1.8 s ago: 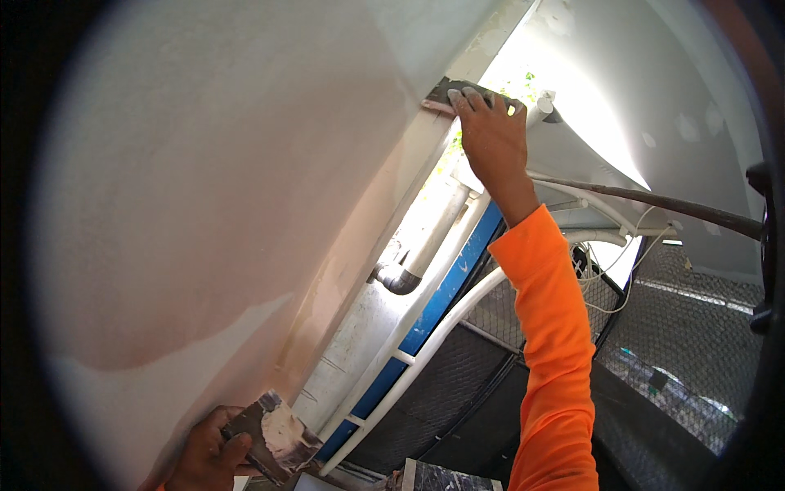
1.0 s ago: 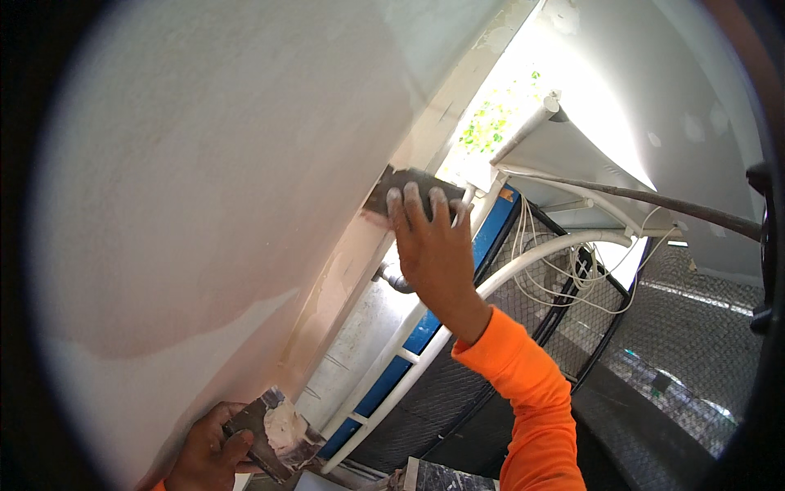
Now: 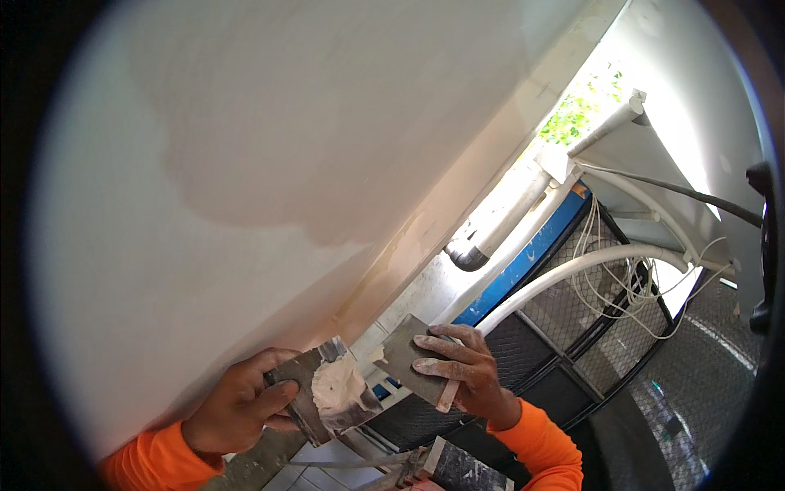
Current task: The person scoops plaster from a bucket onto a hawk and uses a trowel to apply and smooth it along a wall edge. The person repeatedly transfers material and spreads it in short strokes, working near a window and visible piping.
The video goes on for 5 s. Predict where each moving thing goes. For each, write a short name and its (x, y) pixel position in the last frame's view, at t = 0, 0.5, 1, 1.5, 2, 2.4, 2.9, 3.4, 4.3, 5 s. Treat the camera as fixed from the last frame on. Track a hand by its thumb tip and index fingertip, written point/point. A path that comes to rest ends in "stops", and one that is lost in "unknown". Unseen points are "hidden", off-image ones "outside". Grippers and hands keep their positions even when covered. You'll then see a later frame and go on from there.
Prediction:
flat metal putty scraper: (418, 361) (440, 379) (588, 112) (555, 104) (560, 86) (549, 103) (410, 358) (404, 390) (572, 86) (561, 84)
right hand: (432, 374)/(411, 364) (444, 393)/(424, 383) (595, 140)/(593, 114) (563, 129)/(551, 96) (571, 108)/(562, 81) (559, 125)/(547, 96) (446, 366)/(404, 352) (438, 388)/(393, 389) (579, 111)/(571, 79) (572, 104)/(562, 78)

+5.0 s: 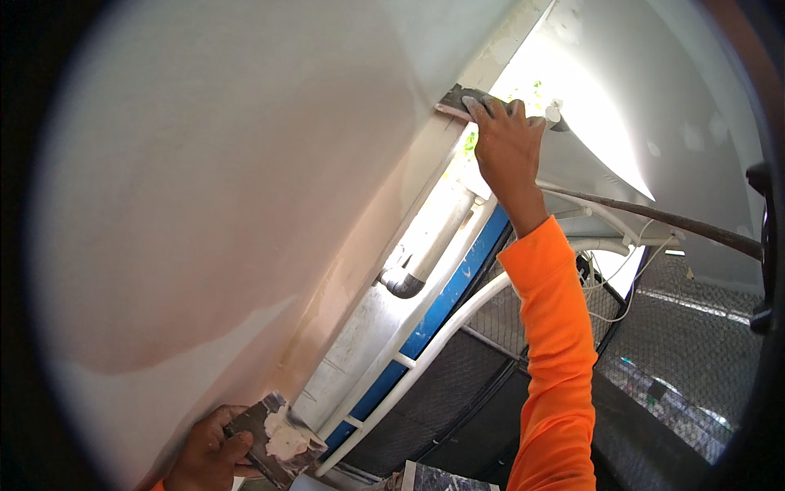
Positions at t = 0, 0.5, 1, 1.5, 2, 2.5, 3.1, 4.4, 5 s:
flat metal putty scraper: (472, 107) (441, 169) (493, 80) (454, 138) (441, 172) (388, 372) (363, 398) (492, 151) (462, 132)
right hand: (485, 125)/(473, 101) (444, 193)/(436, 161) (507, 100)/(494, 75) (459, 159)/(450, 131) (443, 196)/(431, 162) (379, 391)/(364, 367) (395, 399)/(359, 400) (498, 197)/(503, 163) (468, 152)/(460, 123)

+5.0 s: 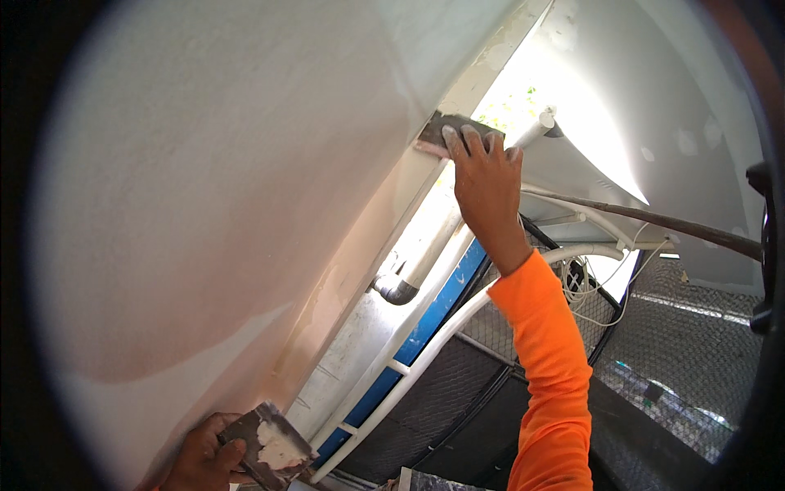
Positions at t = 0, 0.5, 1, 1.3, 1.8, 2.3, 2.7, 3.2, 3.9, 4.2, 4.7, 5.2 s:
metal putty scraper with plaster mound: (266, 447) (268, 447) (267, 447) (266, 446) (266, 446) (266, 449) (268, 448) (267, 448) (264, 446) (263, 446) (266, 443) (236, 446)
flat metal putty scraper: (456, 137) (447, 152) (445, 159) (492, 85) (447, 145) (427, 188) (382, 257) (386, 269) (503, 135) (365, 315) (391, 345) (413, 379)
left hand: (245, 440)/(251, 420) (247, 442)/(251, 421) (246, 441)/(251, 419) (247, 441)/(252, 419) (247, 440)/(252, 417) (241, 445)/(244, 427) (242, 443)/(242, 426) (242, 444)/(243, 424) (242, 441)/(247, 418) (241, 439)/(247, 417) (242, 442)/(243, 423) (216, 436)/(218, 426)
right hand: (462, 157)/(455, 128) (459, 167)/(449, 138) (449, 177)/(441, 147) (505, 111)/(493, 82) (454, 165)/(444, 138) (422, 219)/(415, 184) (379, 287)/(370, 251) (408, 306)/(403, 276) (499, 144)/(493, 129) (403, 319)/(380, 305) (399, 366)/(399, 350) (417, 393)/(420, 400)

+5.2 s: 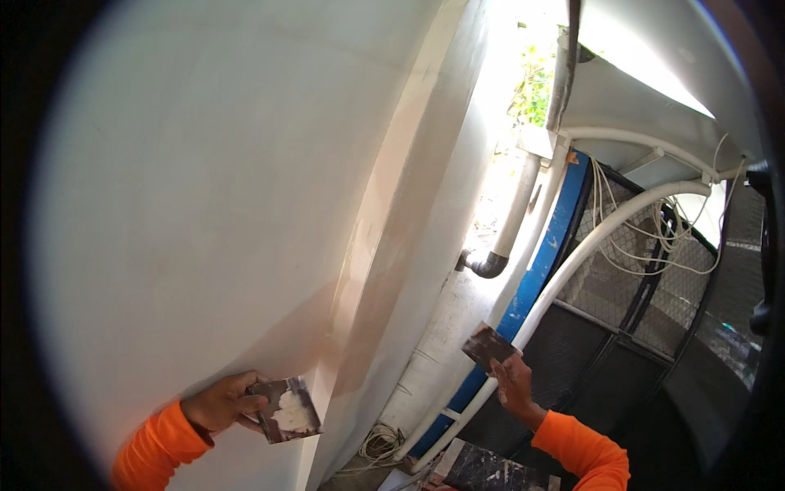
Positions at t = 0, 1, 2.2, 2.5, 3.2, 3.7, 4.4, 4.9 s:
metal putty scraper with plaster mound: (285, 409) (325, 317) (326, 324) (328, 324) (325, 324) (288, 330) (360, 422) (363, 415)
flat metal putty scraper: (489, 347) (451, 61) (457, 80) (435, 144) (442, 144) (487, 340) (431, 396) (427, 425)
left hand: (264, 397)/(272, 391) (307, 302)/(313, 299) (314, 305)/(319, 306) (315, 307)/(323, 304) (308, 309)/(317, 305) (273, 314)/(278, 308) (338, 427)/(337, 413) (342, 410)/(342, 397)
right hand: (493, 362)/(498, 370) (479, 74)/(451, 59) (468, 97)/(450, 74) (458, 162)/(429, 134) (472, 166)/(454, 152) (497, 351)/(485, 338) (464, 398)/(445, 394) (459, 413)/(435, 420)

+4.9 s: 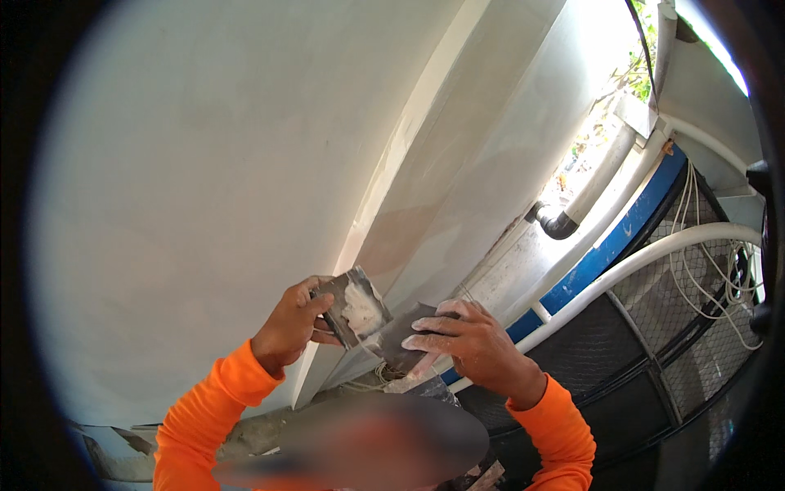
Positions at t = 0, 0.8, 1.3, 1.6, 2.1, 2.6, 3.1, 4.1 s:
metal putty scraper with plaster mound: (351, 308) (287, 234) (284, 239) (285, 230) (268, 253) (259, 266) (252, 277) (256, 280)
flat metal putty scraper: (407, 344) (505, 399) (522, 404) (532, 402) (529, 403) (535, 229) (442, 146) (448, 137)
left hand: (330, 294)/(339, 284) (270, 211)/(289, 207) (268, 216)/(290, 220) (268, 208)/(290, 210) (258, 230)/(275, 237) (253, 246)/(265, 255) (242, 253)/(262, 258) (247, 253)/(264, 258)
right hand: (445, 347)/(416, 342) (515, 407)/(516, 392) (525, 415)/(530, 397) (531, 414)/(541, 391) (527, 416)/(560, 385) (542, 263)/(557, 222) (460, 171)/(425, 146) (470, 157)/(434, 135)

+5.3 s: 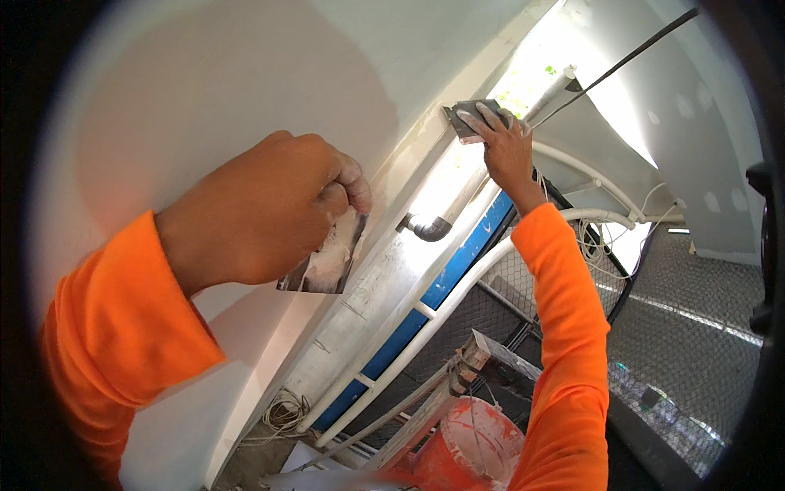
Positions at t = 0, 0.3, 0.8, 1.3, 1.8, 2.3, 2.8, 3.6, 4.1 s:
metal putty scraper with plaster mound: (325, 254) (324, 251) (328, 251) (333, 240) (336, 222) (338, 209) (347, 170) (335, 202) (335, 202)
flat metal putty scraper: (473, 120) (466, 126) (468, 112) (417, 172) (493, 99) (444, 176) (439, 180) (419, 223) (465, 209)
left hand: (331, 193)/(343, 211) (333, 191)/(341, 210) (341, 194)/(348, 209) (335, 184)/(345, 197) (336, 181)/(354, 194) (330, 179)/(340, 169) (330, 148)/(329, 123) (324, 173)/(345, 153) (315, 173)/(338, 153)
right hand: (489, 139)/(463, 114) (485, 144)/(457, 125) (465, 131)/(460, 102) (406, 192)/(405, 163) (494, 111)/(491, 102) (443, 187)/(439, 172) (431, 209)/(412, 198) (431, 253)/(406, 234) (479, 224)/(462, 204)

